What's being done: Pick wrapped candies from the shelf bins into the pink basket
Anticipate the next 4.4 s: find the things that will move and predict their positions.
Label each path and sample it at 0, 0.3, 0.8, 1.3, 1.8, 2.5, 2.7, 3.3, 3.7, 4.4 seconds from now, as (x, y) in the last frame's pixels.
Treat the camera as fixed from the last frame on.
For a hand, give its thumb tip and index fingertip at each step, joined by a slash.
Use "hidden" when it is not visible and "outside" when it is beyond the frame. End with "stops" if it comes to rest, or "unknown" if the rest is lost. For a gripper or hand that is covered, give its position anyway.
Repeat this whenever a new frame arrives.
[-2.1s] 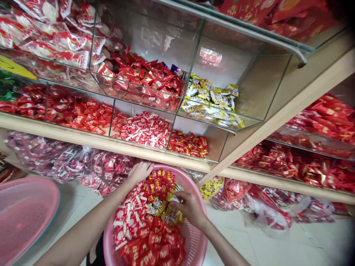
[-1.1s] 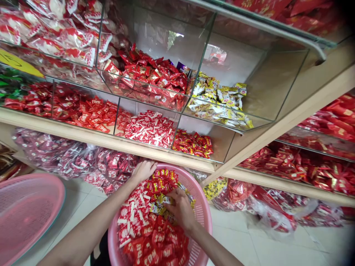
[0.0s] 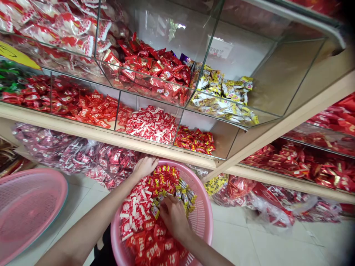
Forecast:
right hand: (163, 207)/(161, 207) (157, 212)/(161, 217) (170, 197)/(170, 206) (175, 198)/(172, 195) (174, 200)/(172, 194) (172, 209)/(169, 203) (169, 212)/(166, 205) (166, 211)/(166, 200) (224, 121)/(222, 116) (230, 103)/(224, 99)

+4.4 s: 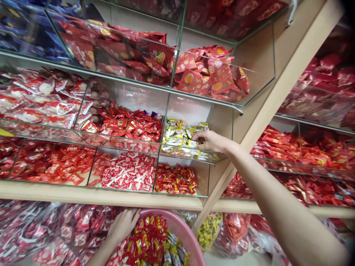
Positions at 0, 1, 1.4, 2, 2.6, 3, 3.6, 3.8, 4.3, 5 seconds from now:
right hand: (197, 146)/(192, 143) (194, 137)/(196, 136) (189, 133)/(193, 133) (194, 135)/(194, 135) (195, 133)/(196, 128) (196, 146)/(196, 140) (195, 146)/(190, 141) (195, 147)/(191, 142) (196, 143)/(194, 140) (202, 141)/(195, 139)

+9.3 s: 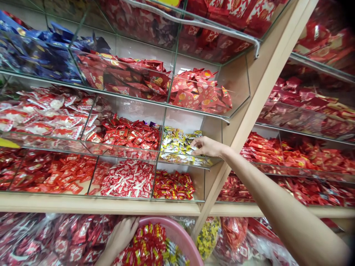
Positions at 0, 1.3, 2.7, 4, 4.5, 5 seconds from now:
yellow and white wrapped candy: (193, 146) (205, 141) outside outside hidden hidden
right hand: (191, 154)/(192, 149) (201, 148)/(201, 143) outside outside (183, 257)/(180, 247) (178, 264)/(178, 265)

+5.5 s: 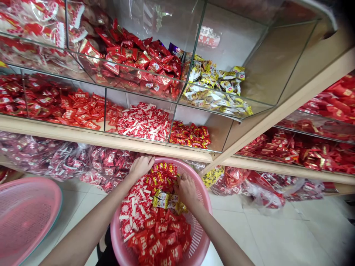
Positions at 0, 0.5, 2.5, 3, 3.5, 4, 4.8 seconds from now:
right hand: (176, 186)/(178, 184) (181, 181)/(182, 179) unknown

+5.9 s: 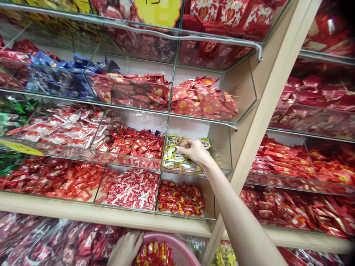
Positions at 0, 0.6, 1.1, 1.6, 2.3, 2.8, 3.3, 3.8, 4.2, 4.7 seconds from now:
yellow and white wrapped candy: hidden hidden hidden (183, 149) (187, 146) (186, 150) (198, 139) outside (185, 264) hidden
right hand: (177, 150)/(181, 149) (180, 153)/(180, 150) (177, 157)/(180, 150) (178, 153)/(181, 150) (180, 150)/(184, 145) (180, 155)/(184, 151) (193, 141)/(197, 139) outside/(181, 263) outside/(187, 263) outside

